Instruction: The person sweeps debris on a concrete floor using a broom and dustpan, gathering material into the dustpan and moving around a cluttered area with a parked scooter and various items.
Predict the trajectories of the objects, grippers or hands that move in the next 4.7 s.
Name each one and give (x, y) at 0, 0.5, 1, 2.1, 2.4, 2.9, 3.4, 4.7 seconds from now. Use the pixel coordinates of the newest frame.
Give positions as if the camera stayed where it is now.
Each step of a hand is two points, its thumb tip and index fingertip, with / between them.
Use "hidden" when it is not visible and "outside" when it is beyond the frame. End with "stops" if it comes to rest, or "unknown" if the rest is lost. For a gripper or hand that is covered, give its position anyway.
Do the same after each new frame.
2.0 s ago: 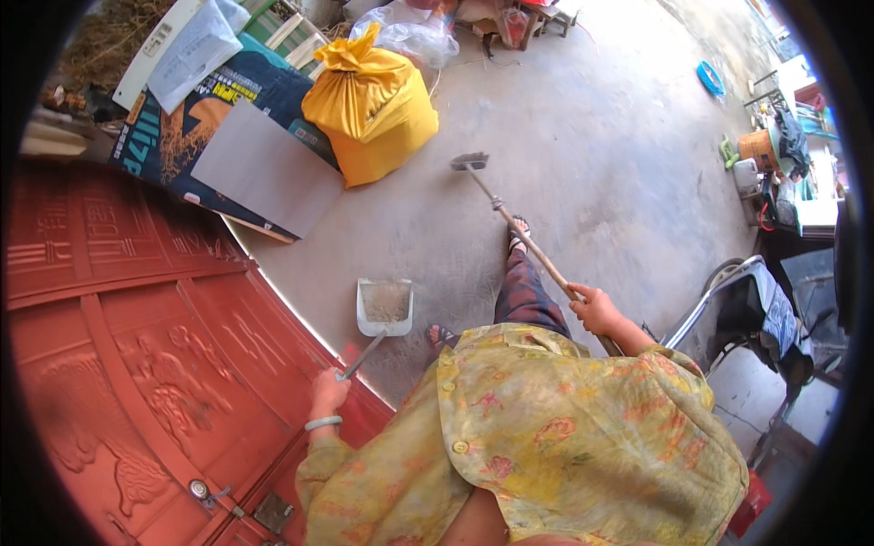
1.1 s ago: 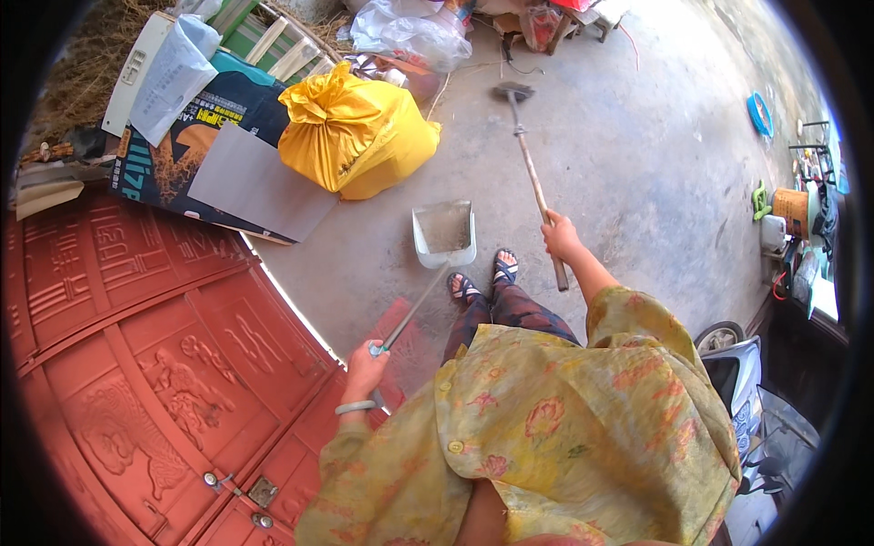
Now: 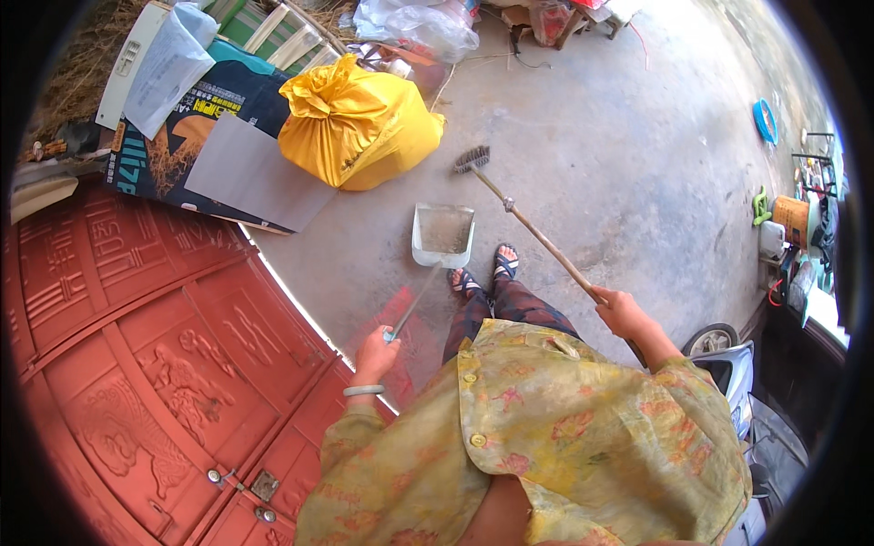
wooden-handled broom: (533, 231) (537, 164) (566, 236) (587, 195) (532, 250) (550, 240) (511, 286) (516, 283)
pale green long-handled dustpan: (442, 238) (444, 233) (450, 231) (453, 228) (450, 229) (448, 233) (446, 241) (427, 292)
left hand: (398, 341)/(388, 329) (395, 329)/(387, 317) (388, 304)/(382, 293) (398, 263)/(397, 257) (399, 259)/(398, 253) (399, 263)/(398, 257) (399, 259)/(399, 255) (390, 311)/(391, 303)
right hand: (600, 305)/(592, 285) (567, 224)/(563, 209) (611, 329)/(610, 311) (595, 256)/(597, 241) (577, 323)/(574, 303) (601, 321)/(598, 300) (584, 354)/(577, 333) (554, 351)/(556, 331)

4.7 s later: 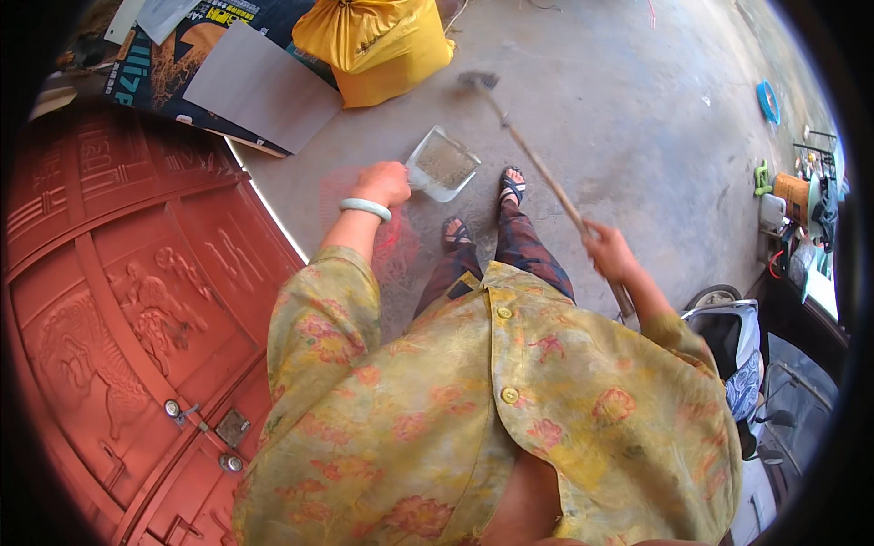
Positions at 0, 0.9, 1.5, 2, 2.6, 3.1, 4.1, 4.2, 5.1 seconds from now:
wooden-handled broom: (538, 164) (562, 183) (516, 203) (525, 212) (474, 249) (465, 238) (495, 178) (496, 192) (460, 263)
pale green long-handled dustpan: (441, 167) (433, 169) (420, 182) (416, 190) (406, 204) (396, 210) (385, 220) (385, 222) (391, 217)
left hand: (398, 184)/(399, 180) (394, 194)/(397, 187) (378, 204)/(381, 198) (371, 215)/(373, 210) (364, 223)/(366, 218) (353, 233)/(355, 228) (342, 284)/(341, 277) (341, 283)/(339, 276) (350, 254)/(351, 250)
right hand: (582, 240)/(581, 223) (607, 269)/(607, 251) (561, 275)/(561, 258) (576, 307)/(577, 287) (551, 322)/(546, 305) (532, 302)/(528, 285) (553, 238)/(549, 222) (556, 258)/(554, 241) (537, 325)/(535, 310)

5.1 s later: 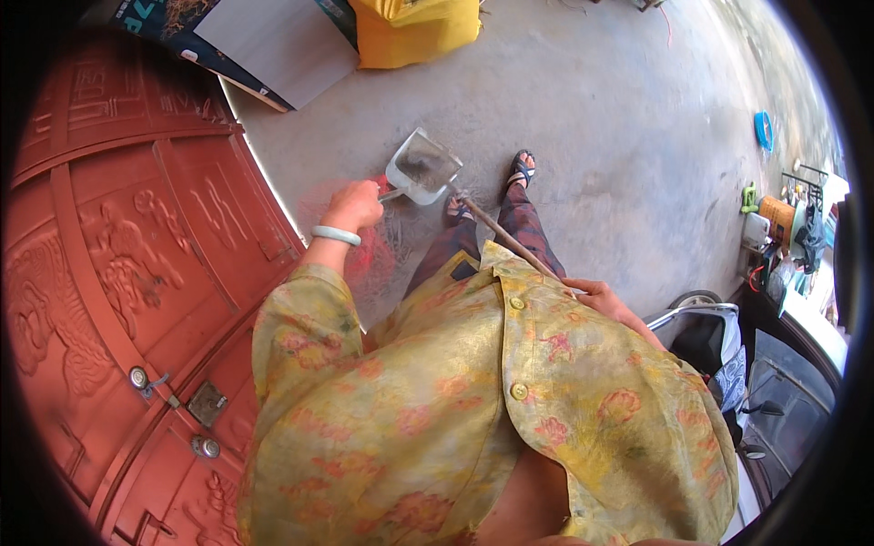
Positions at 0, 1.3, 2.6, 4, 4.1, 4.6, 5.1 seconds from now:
wooden-handled broom: (492, 224) (701, 150) (722, 80) (722, 67) (718, 65) (726, 77) (719, 74)
pale green long-handled dustpan: (422, 168) (603, 68) (694, 22) (699, 22) (699, 21) (699, 19) (690, 7)
left hand: (372, 202)/(372, 199) (529, 72)/(520, 63) outside (688, 10)/(681, 9) (690, 9)/(683, 8) (690, 9)/(683, 9) outside
right hand: (568, 293)/(562, 280) (698, 212)/(691, 209) (722, 104)/(717, 109) (747, 121)/(747, 121) (742, 117)/(742, 117) (768, 139)/(763, 139) (742, 122)/(740, 125)

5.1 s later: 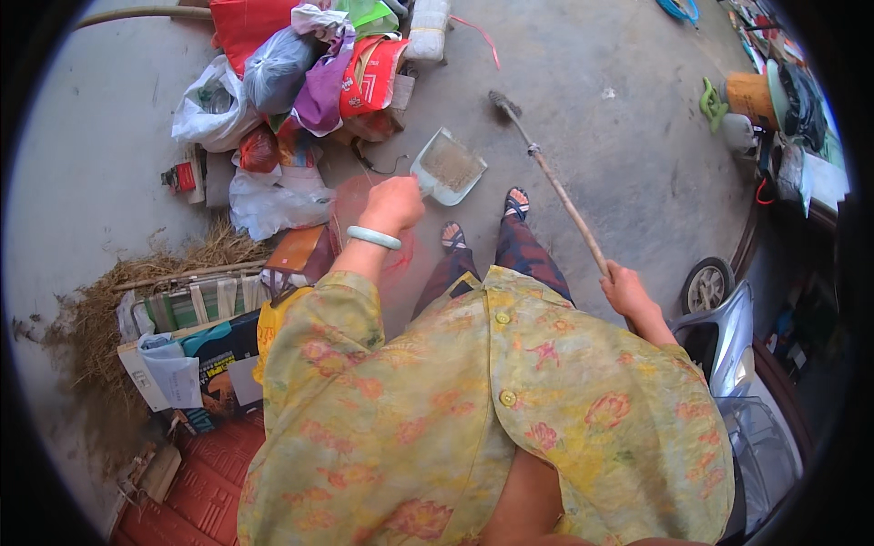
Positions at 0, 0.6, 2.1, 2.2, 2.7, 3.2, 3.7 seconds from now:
wooden-handled broom: (557, 187) (529, 218) outside outside outside outside outside
pale green long-handled dustpan: (447, 169) (441, 175) outside outside outside outside outside
left hand: (410, 199)/(409, 196) (404, 207)/(403, 203) (558, 10)/(557, 10) (559, 9)/(558, 9) outside outside outside
right hand: (603, 278)/(606, 271) (588, 324)/(589, 314) (663, 33)/(655, 37) (657, 24)/(649, 28) outside outside outside

